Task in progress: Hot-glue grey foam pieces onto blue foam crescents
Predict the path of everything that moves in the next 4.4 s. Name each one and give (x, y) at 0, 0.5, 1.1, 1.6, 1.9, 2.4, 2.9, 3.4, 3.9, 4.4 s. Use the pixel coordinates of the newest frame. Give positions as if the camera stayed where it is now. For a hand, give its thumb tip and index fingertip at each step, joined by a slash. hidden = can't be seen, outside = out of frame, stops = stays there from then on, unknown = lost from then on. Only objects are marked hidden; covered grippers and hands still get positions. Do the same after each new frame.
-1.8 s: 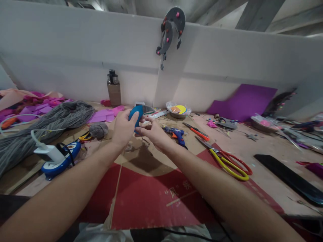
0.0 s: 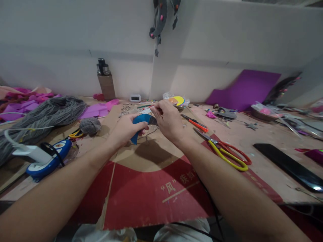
blue foam crescent: (142, 118) (141, 118) (138, 115) (137, 112) (138, 113) (137, 113) (136, 113) (136, 113) (134, 112) (140, 107)
left hand: (148, 124)/(147, 124) (148, 124)/(145, 125) (147, 120)/(145, 119) (145, 117)/(142, 115) (147, 118)/(143, 118) (146, 120)/(144, 114) (146, 119)/(142, 116) (144, 117)/(140, 115) (143, 116)/(139, 115) (139, 110)/(132, 104)
right hand: (153, 107)/(155, 113) (150, 107)/(154, 114) (146, 110)/(150, 113) (151, 105)/(151, 112) (147, 110)/(152, 116) (147, 111)/(153, 116) (146, 112)/(152, 117) (145, 111)/(148, 117) (144, 113)/(150, 117) (151, 108)/(151, 111)

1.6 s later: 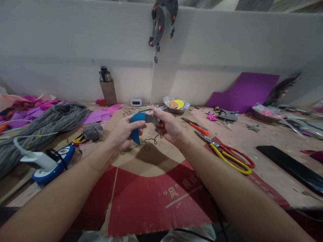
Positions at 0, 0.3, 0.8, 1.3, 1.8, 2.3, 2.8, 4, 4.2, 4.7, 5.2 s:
blue foam crescent: (138, 118) (139, 119) (139, 119) (138, 119) (137, 118) (136, 118) (141, 112) (133, 117) (133, 116) (108, 107) (77, 104)
grey yarn strand: (151, 139) (151, 139) (149, 142) (147, 142) (148, 143) (149, 142) (147, 138) (142, 142) (141, 142) (133, 144) (131, 147)
left hand: (147, 122)/(144, 120) (148, 123)/(145, 123) (148, 125)/(146, 119) (147, 124)/(143, 121) (146, 122)/(142, 120) (144, 121)/(141, 121) (141, 115)/(133, 110) (143, 123)/(141, 122) (143, 122)/(141, 120) (122, 109)/(118, 109) (91, 99)/(88, 101)
right hand: (152, 111)/(152, 118) (148, 116)/(153, 121) (149, 116)/(154, 121) (148, 117)/(153, 122) (146, 117)/(149, 122) (146, 118)/(151, 122) (152, 114)/(152, 116) (148, 130)/(141, 127) (150, 127)/(142, 125) (143, 128)/(139, 124) (153, 150)/(146, 153)

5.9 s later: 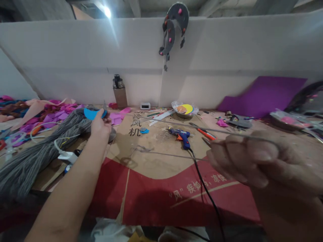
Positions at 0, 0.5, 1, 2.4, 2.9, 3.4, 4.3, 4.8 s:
blue foam crescent: (93, 115) (116, 111) (127, 116) (142, 121) (129, 117) (129, 117) (128, 119) (125, 118)
blue hot glue gun: (182, 136) (182, 136) (182, 136) (182, 136) (180, 134) (179, 132) (176, 126) (179, 126)
grey yarn strand: (146, 151) (144, 160) (144, 160) (147, 158) (143, 160) stops
left hand: (105, 109)/(102, 112) (127, 112)/(124, 113) (139, 118)/(135, 120) (150, 125)/(147, 125) (140, 119)/(137, 120) (139, 119)/(136, 120) (138, 120)/(134, 122) (136, 119)/(132, 120)
right hand: (263, 162)/(256, 159) (171, 176)/(157, 156) unknown

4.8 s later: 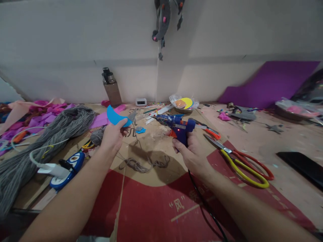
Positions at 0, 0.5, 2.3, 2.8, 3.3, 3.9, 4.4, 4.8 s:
blue foam crescent: (116, 119) (114, 118) (107, 119) (108, 117) stops
blue hot glue gun: (178, 124) hidden (184, 134) stops
small grey foam star: hidden hidden hidden (141, 124) (154, 119) (152, 123) stops
left hand: (129, 119)/(124, 121) (128, 118)/(123, 120) (120, 116)/(117, 119) (120, 116)/(117, 118) (122, 116)/(119, 119) stops

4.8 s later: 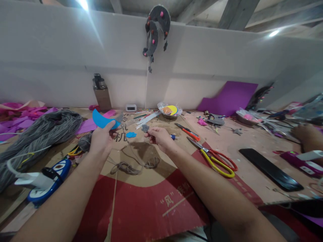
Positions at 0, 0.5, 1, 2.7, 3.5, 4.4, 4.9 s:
blue foam crescent: (103, 122) (103, 122) (103, 122) (119, 126) (122, 128) (123, 128) (125, 129)
blue hot glue gun: (173, 137) (173, 137) (173, 137) (166, 135) (158, 133) (157, 136) (157, 136)
small grey foam star: (145, 128) (143, 135) (141, 144) (136, 146) stops
left hand: (117, 122)/(112, 123) (117, 121)/(113, 123) (117, 122)/(113, 124) (130, 127)/(126, 130) (131, 130)/(128, 133) (133, 131)/(132, 134) (135, 133)/(135, 136)
right hand: (147, 131)/(148, 135) (147, 139)/(144, 141) (146, 147)/(146, 144) (169, 139)/(170, 141) (159, 144)/(156, 139) (156, 147)/(154, 137) (156, 146)/(154, 136)

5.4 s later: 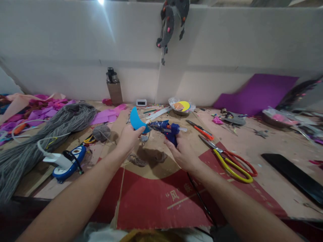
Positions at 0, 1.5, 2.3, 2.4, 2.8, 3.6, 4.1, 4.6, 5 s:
blue foam crescent: (137, 122) (134, 120) (133, 120) (133, 120) (137, 121) (132, 119) (133, 119) (143, 124) (146, 124)
blue hot glue gun: (168, 129) (166, 131) (166, 131) (166, 131) (173, 126) (181, 139) (181, 139) (181, 139) hidden
left hand: (146, 127)/(144, 130) (143, 125)/(142, 127) (143, 125)/(141, 128) (143, 125)/(141, 128) (146, 127)/(144, 131) (143, 122)/(139, 123) (140, 126)/(138, 130) (149, 134)/(147, 137) (153, 133)/(150, 136)
right hand: (166, 138)/(165, 128) (165, 141)/(164, 129) (165, 141)/(164, 130) (165, 141)/(164, 130) (171, 134)/(170, 132) (150, 133)/(153, 124) (152, 131)/(149, 133) (154, 130)/(154, 132) (155, 130)/(157, 132)

